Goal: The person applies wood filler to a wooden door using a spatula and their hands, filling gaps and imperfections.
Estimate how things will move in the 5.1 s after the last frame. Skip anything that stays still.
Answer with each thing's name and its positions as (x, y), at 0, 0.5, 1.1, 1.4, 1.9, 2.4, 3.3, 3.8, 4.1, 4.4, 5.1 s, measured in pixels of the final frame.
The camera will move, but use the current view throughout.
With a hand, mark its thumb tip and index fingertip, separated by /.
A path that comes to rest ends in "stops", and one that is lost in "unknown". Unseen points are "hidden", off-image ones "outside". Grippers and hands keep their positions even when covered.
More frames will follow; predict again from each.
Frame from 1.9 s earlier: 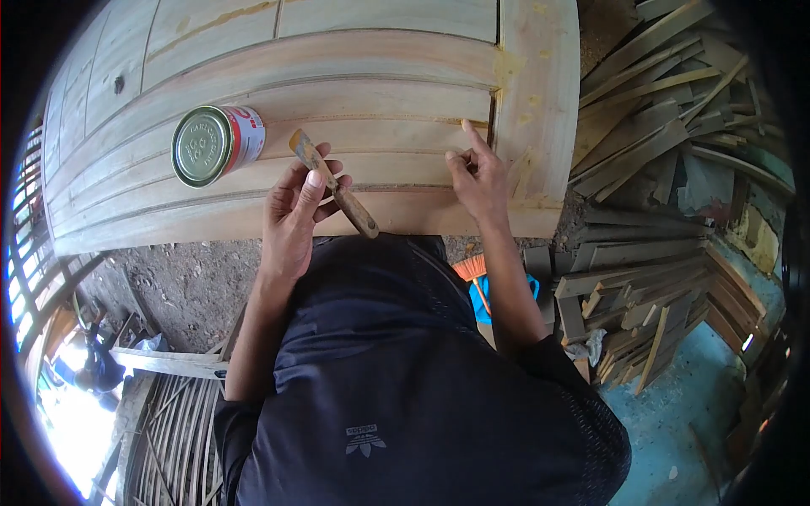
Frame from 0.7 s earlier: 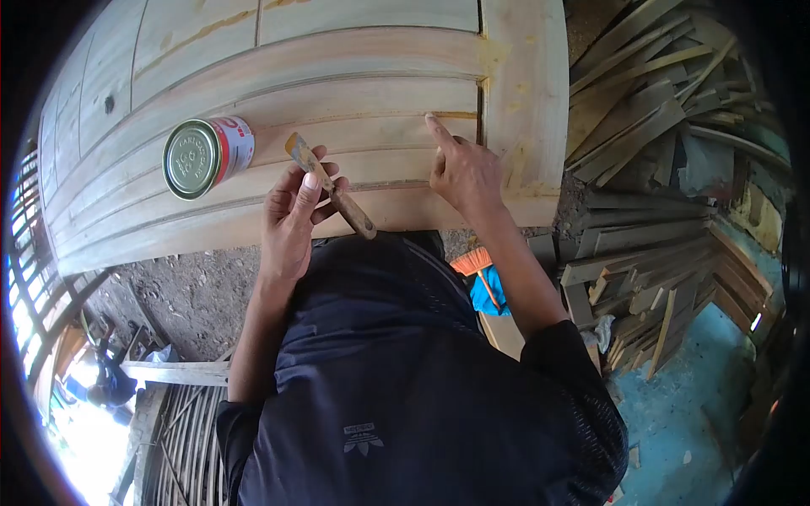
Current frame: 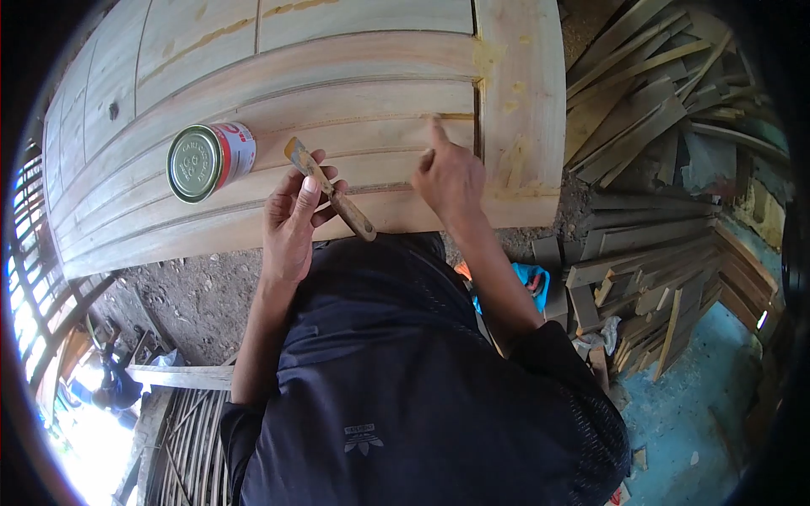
left hand: (309, 179)/(319, 157) (317, 183)/(329, 157) (329, 194)/(347, 167) (329, 183)/(344, 160) (301, 182)/(312, 161) (302, 183)/(313, 161) unknown
right hand: (431, 156)/(435, 122) (394, 159)/(398, 119) (340, 185)/(313, 147) (349, 178)/(328, 143) (441, 141)/(441, 117) (437, 159)/(436, 120) (435, 155)/(437, 119) (442, 148)/(440, 120) (434, 150)/(428, 119) (432, 150)/(434, 116) (447, 145)/(435, 118)

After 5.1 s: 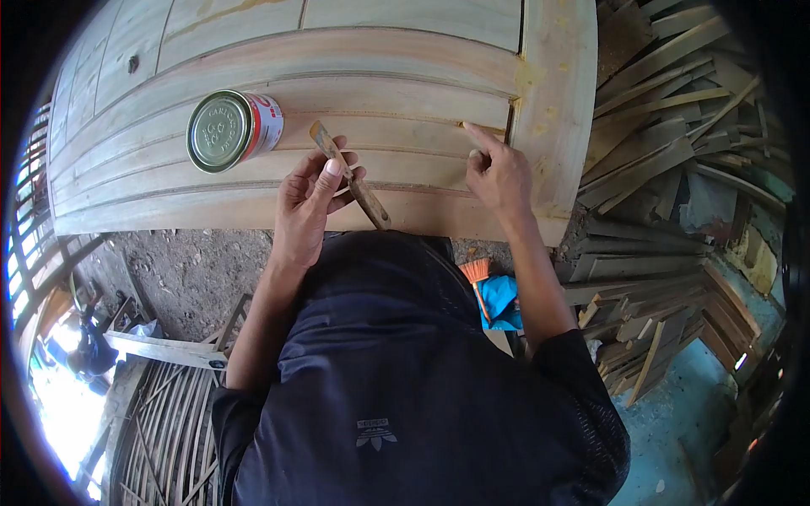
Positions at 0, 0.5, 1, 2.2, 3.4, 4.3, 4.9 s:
wooden-handled putty spatula: (351, 177) (353, 176) (359, 181) (400, 180) (358, 178) (354, 177) (370, 180)
left hand: (334, 162)/(343, 145) (336, 161)/(345, 145) (343, 165)/(353, 145) (399, 189)/(413, 156) (348, 165)/(351, 145) (344, 165)/(347, 145) (364, 166)/(365, 147)
right hand: (478, 156)/(470, 128) (477, 155)/(463, 128) (475, 148)/(457, 127) (408, 186)/(417, 135) (446, 165)/(454, 127) (474, 161)/(465, 125) (458, 167)/(450, 126)

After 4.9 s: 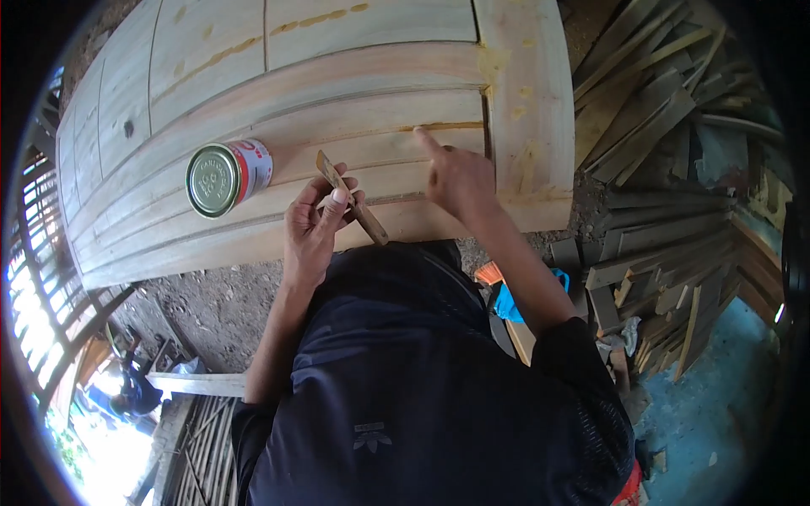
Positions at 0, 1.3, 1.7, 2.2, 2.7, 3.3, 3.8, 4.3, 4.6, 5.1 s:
wooden-handled putty spatula: (351, 200) (411, 198) (402, 194) (377, 194) (372, 195) (374, 192) (372, 192) (392, 199) (385, 186) (389, 195)
left hand: (339, 189)/(342, 170) (407, 193)/(412, 175) (402, 187)/(400, 170) (370, 182)/(371, 165) (365, 182)/(363, 165) (364, 179)/(364, 162) (361, 177)/(359, 161) (374, 191)/(386, 166) (378, 194)/(395, 168) (391, 191)/(391, 172)
right hand: (443, 168)/(425, 131) (417, 182)/(407, 145) (441, 164)/(428, 140) (481, 147)/(482, 122) (486, 160)/(490, 123) (477, 158)/(482, 130) (472, 153)/(483, 120) (462, 170)/(469, 143) (399, 192)/(392, 149) (396, 188)/(382, 150)

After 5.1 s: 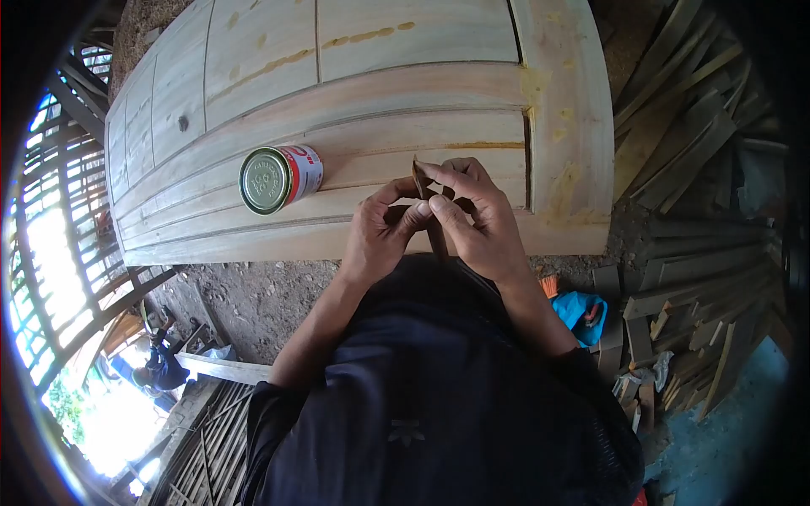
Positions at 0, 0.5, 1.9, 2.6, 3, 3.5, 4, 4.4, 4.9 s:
wooden-handled putty spatula: (429, 209) (426, 208) (408, 212) (407, 212) (407, 213) (414, 220) (401, 267) (332, 337) (318, 369)
left hand: (430, 204)/(432, 187) (428, 200)/(424, 183) (403, 196)/(402, 179) (400, 197)/(399, 181) (399, 196)/(396, 179) (403, 205)/(401, 183) (389, 243)/(390, 218) (320, 313)/(325, 287) (303, 342)/(308, 323)
right hand: (435, 203)/(422, 166) (445, 193)/(430, 168) (554, 137)/(536, 135) (554, 147)/(534, 144) (554, 141)/(531, 141) (554, 146)/(531, 141) (555, 159)/(532, 143) (553, 177)/(535, 147) (490, 269)/(490, 272)

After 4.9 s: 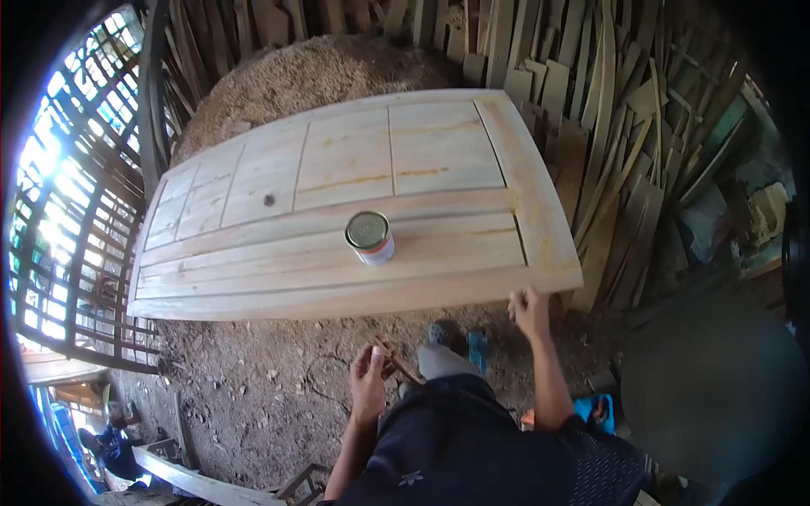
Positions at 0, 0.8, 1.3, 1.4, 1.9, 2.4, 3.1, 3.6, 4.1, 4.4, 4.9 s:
wooden-handled putty spatula: (396, 363) (442, 254) (472, 214) (473, 214) (423, 207) (349, 228) stops
left hand: (377, 350)/(381, 339) (437, 245)/(436, 237) (402, 216)/(375, 198) (390, 230)/(362, 193) (388, 240)/(347, 208) (345, 303)/(299, 303) (199, 388)/(187, 393) (167, 381)/(164, 386) (210, 428)/(219, 432) (163, 371)/(168, 377) (169, 391)/(175, 398)
right hand: (514, 294)/(514, 299) (452, 259)/(446, 261) (473, 214)/(465, 213) (475, 214)/(468, 213) (426, 202)/(424, 199) (348, 230)/(347, 224) (222, 253)/(223, 245) (162, 285)/(159, 279) (135, 269)/(135, 263) (122, 261)/(125, 257) (125, 248)/(126, 245)

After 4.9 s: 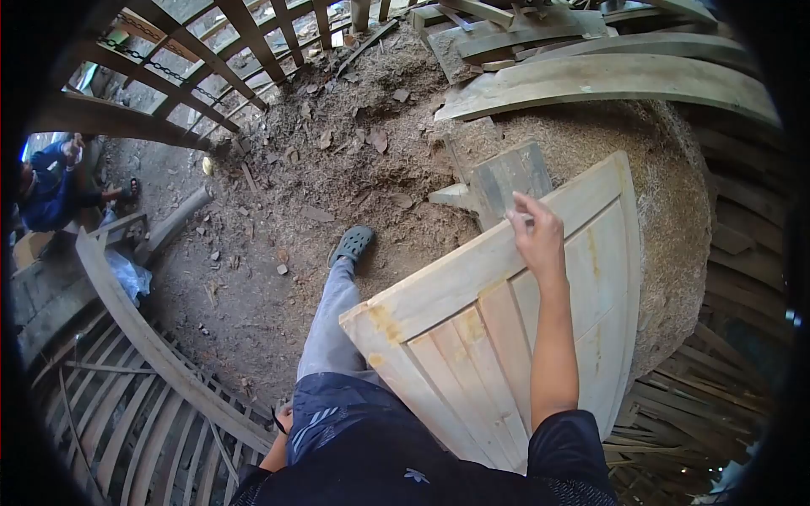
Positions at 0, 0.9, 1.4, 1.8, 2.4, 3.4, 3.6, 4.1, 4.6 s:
left hand: (302, 405)/(294, 400) (261, 333)/(255, 327) (254, 325)/(248, 320) (244, 313)/(240, 311) (318, 286)/(314, 274) (459, 476)/(461, 462) (484, 496)/(489, 487) (514, 478)/(520, 472) (500, 482)/(495, 480)
right hand: (514, 212)/(518, 195) (450, 162)/(451, 167) (449, 162)/(453, 164) (445, 164)/(451, 162) (467, 240)/(467, 232) outside outside (540, 503)/(540, 503) (589, 448)/(591, 446)

